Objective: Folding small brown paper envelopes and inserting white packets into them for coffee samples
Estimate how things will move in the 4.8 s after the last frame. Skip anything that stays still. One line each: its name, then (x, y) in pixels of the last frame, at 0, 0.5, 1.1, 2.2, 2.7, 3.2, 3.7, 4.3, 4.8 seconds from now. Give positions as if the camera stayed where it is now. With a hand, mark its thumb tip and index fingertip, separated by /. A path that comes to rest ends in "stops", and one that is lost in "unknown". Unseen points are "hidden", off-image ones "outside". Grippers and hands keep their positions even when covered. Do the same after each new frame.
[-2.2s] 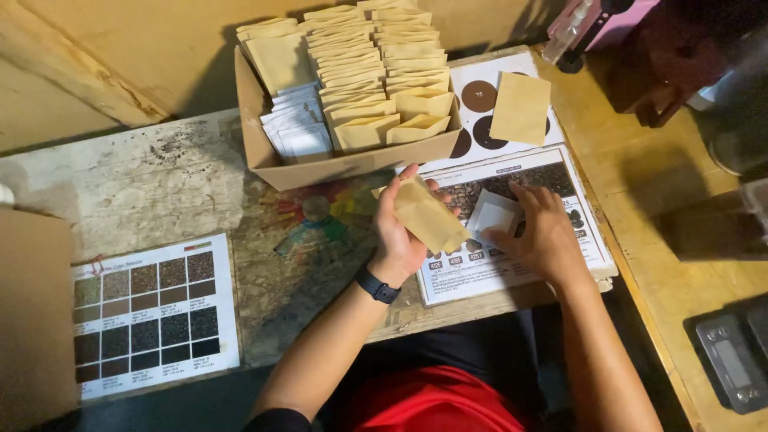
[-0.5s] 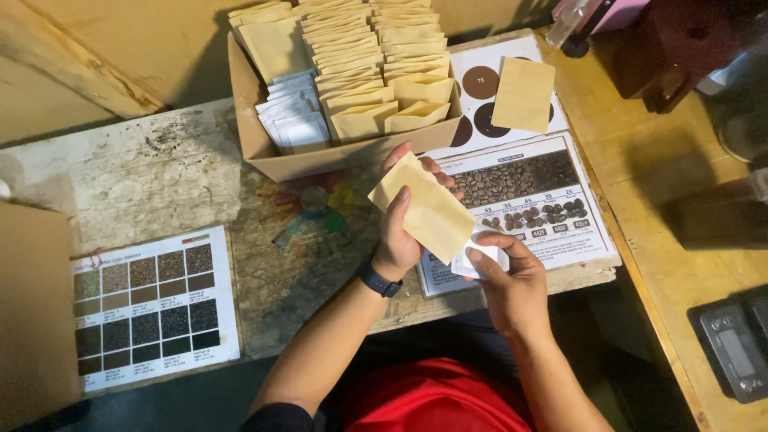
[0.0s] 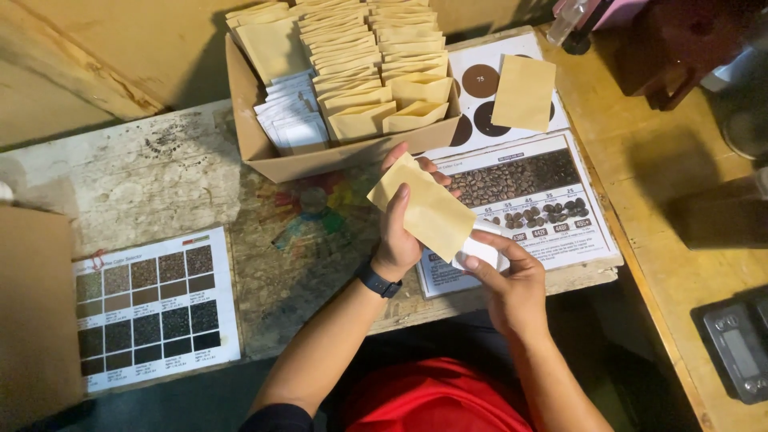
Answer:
brown paper envelope: (422, 208) (429, 209) (431, 208) (431, 211) (434, 203) (433, 192) (441, 199) (432, 200) (440, 204)
white filter packet: (481, 247) (486, 247) (494, 242) (483, 251) (471, 255) (459, 258) (464, 264) (453, 262) (460, 266)
left hand: (403, 189)/(403, 143) (412, 192)/(407, 146) (421, 198)/(408, 144) (429, 206)/(409, 145) (434, 198)/(446, 152) (452, 222)/(480, 188) (459, 230)/(476, 169) (440, 230)/(470, 156) (447, 245)/(482, 172)
right hand: (464, 259)/(477, 235) (464, 257)/(480, 232) (471, 255)/(492, 234) (479, 248)/(492, 221) (476, 242)/(470, 234) (464, 252)/(453, 248) (459, 259)/(453, 261) (455, 260)/(450, 267) (457, 258)/(464, 278)

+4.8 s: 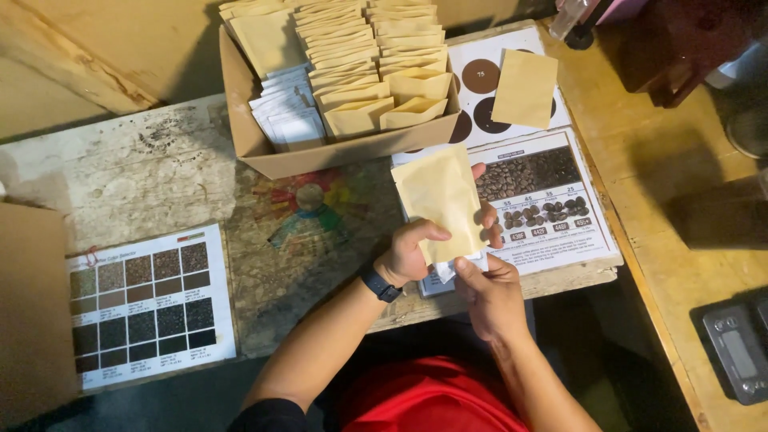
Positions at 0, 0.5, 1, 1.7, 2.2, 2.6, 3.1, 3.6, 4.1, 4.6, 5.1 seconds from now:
brown paper envelope: (439, 204) (439, 203) (435, 202) (427, 207) (431, 212) (445, 219) (442, 216) (452, 222) (452, 234) (465, 221) (479, 214)
left hand: (446, 246)/(483, 171) (459, 233)/(475, 171) (449, 237)/(482, 168) (430, 224)/(467, 157) (432, 227)/(468, 159) (449, 246)/(489, 178) (451, 243)/(489, 181) (468, 264)/(517, 203) (448, 227)/(491, 179) (479, 237)/(502, 201) (484, 242)/(482, 208)
right hand: (456, 259)/(464, 279) (465, 254)/(469, 231) (461, 255)/(462, 255) (458, 256)/(461, 258) (458, 254)/(452, 237) (457, 260)/(459, 258) (456, 259)/(449, 259) (461, 259)/(452, 273) (467, 264)/(464, 272) (478, 255)/(477, 251) (514, 235)/(526, 239)

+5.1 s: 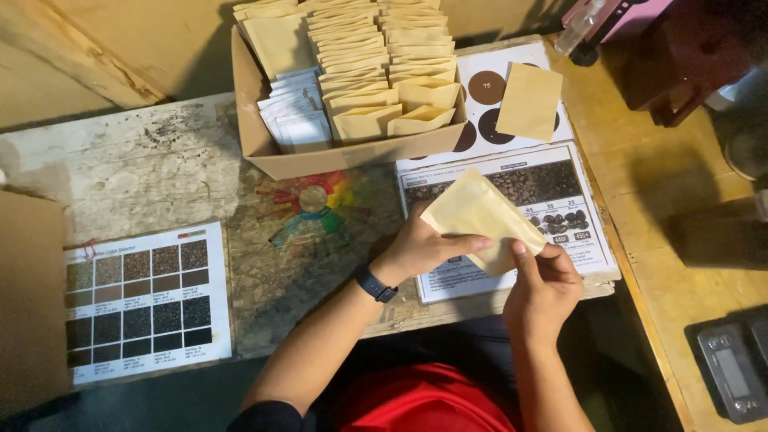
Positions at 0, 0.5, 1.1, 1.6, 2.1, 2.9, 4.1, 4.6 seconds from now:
brown paper envelope: (484, 221) (492, 240) (494, 231) (483, 234) (499, 220) (530, 168) outside (275, 19)
left hand: (488, 248)/(487, 215) (477, 239)/(483, 212) (485, 229)/(481, 232) (481, 222)/(470, 234) (493, 236)/(484, 227) (482, 220)/(465, 172) (299, 83)/(299, 88) (292, 92)/(300, 103)
right hand: (516, 243)/(528, 248) (499, 249)/(554, 235) (506, 233)/(516, 215) (509, 230)/(507, 252) (544, 210)/(529, 225) (549, 156)/(546, 178) outside/(357, 13) (296, 11)/outside

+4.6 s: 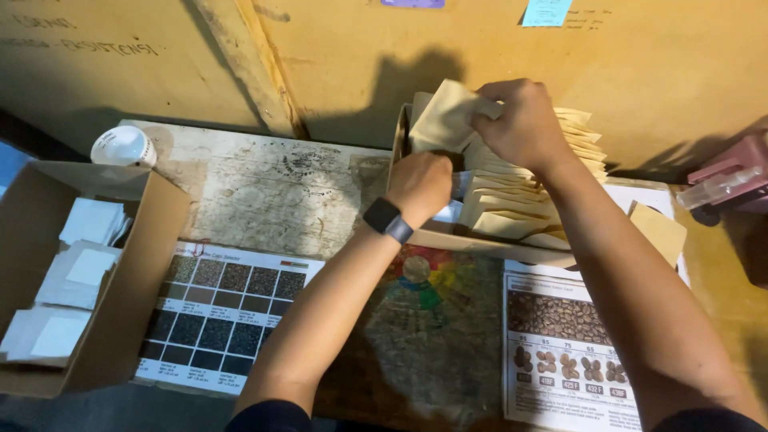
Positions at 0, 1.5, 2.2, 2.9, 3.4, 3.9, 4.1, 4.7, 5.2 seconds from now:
brown paper envelope: (451, 118) (437, 136) stops
white filter packet: hidden (444, 174) (697, 289) outside outside outside outside outside outside
left hand: (440, 178)/(440, 187) (415, 166)/(418, 148) (467, 179)/(476, 170) (634, 351)/(633, 339) (621, 350)/(615, 350) (606, 345)/(595, 337) (612, 356)/(601, 340) (620, 371)/(608, 353) (623, 375)/(620, 355)
right hand: (476, 118)/(474, 106) (468, 166)/(466, 163) (654, 250)/(644, 249) (623, 370)/(627, 359) (599, 371)/(602, 361) (591, 375)/(594, 375) (597, 377)/(603, 379) (602, 373)/(602, 372) (606, 371)/(609, 364)

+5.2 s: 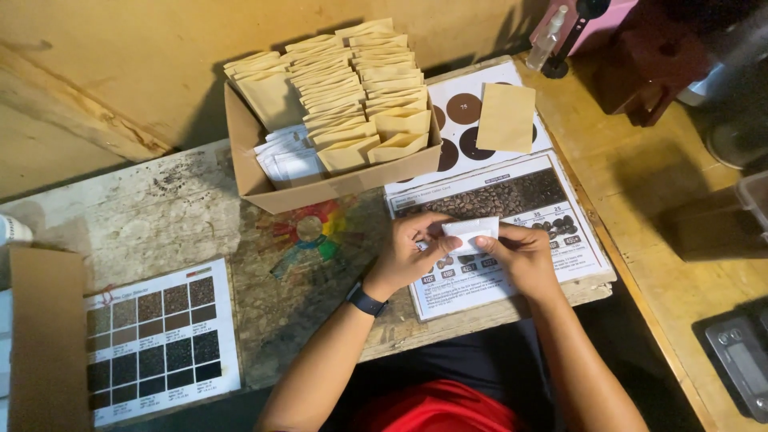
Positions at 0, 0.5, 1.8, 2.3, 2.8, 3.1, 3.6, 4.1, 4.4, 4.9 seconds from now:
brown paper envelope: (506, 118) (506, 118) (504, 117) (519, 135) (468, 226) (466, 229) (490, 226) (452, 224) stops
left hand: (464, 240)/(461, 225) (463, 243)/(455, 225) (454, 228)/(451, 210) (441, 216)/(440, 202) (428, 220)/(428, 227) (427, 212)/(421, 232) (441, 227)/(446, 223) (466, 247)/(458, 242) (460, 248)/(451, 243) (461, 250)/(452, 247)
right hand: (467, 244)/(469, 237) (483, 234)/(491, 217) (492, 144)/(495, 136) (566, 132)/(557, 146) (508, 225)/(506, 229) (500, 236)/(502, 225) (523, 223)/(527, 213) (471, 244)/(473, 234) (456, 258)/(458, 241) (457, 264)/(460, 248)

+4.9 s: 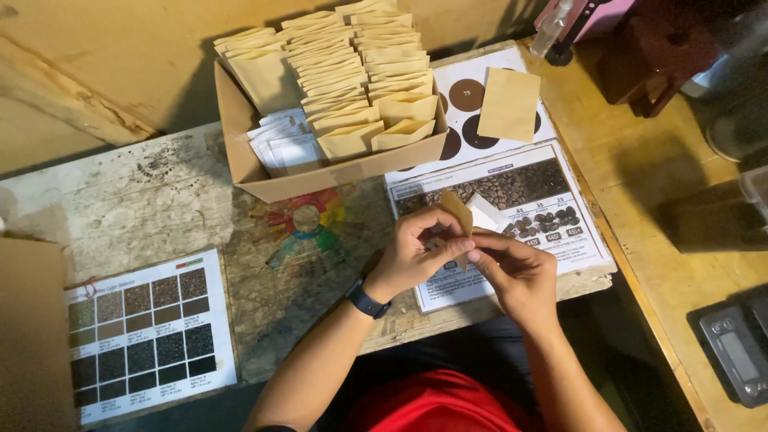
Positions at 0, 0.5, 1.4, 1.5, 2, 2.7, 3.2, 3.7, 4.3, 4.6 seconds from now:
brown paper envelope: (457, 214) (452, 213) (426, 204) (420, 206) (426, 210) (424, 231) (420, 231) (416, 229) (413, 227) (418, 234)
left hand: (472, 242)/(462, 239) (474, 239)/(468, 240) (462, 228)/(458, 239) (465, 227)/(458, 238) (468, 234)/(463, 244) (421, 208)/(424, 180) (416, 212)/(399, 175) (405, 209)/(403, 168) (407, 218)/(406, 160) (413, 221)/(422, 177)
right hand: (465, 255)/(469, 239) (476, 247)/(471, 241) (475, 249)/(463, 244) (472, 246)/(462, 241) (469, 239)/(466, 236) (462, 259)/(461, 262) (438, 269)/(441, 270) (435, 273)/(438, 280) (426, 277)/(439, 286) (419, 281)/(432, 285)

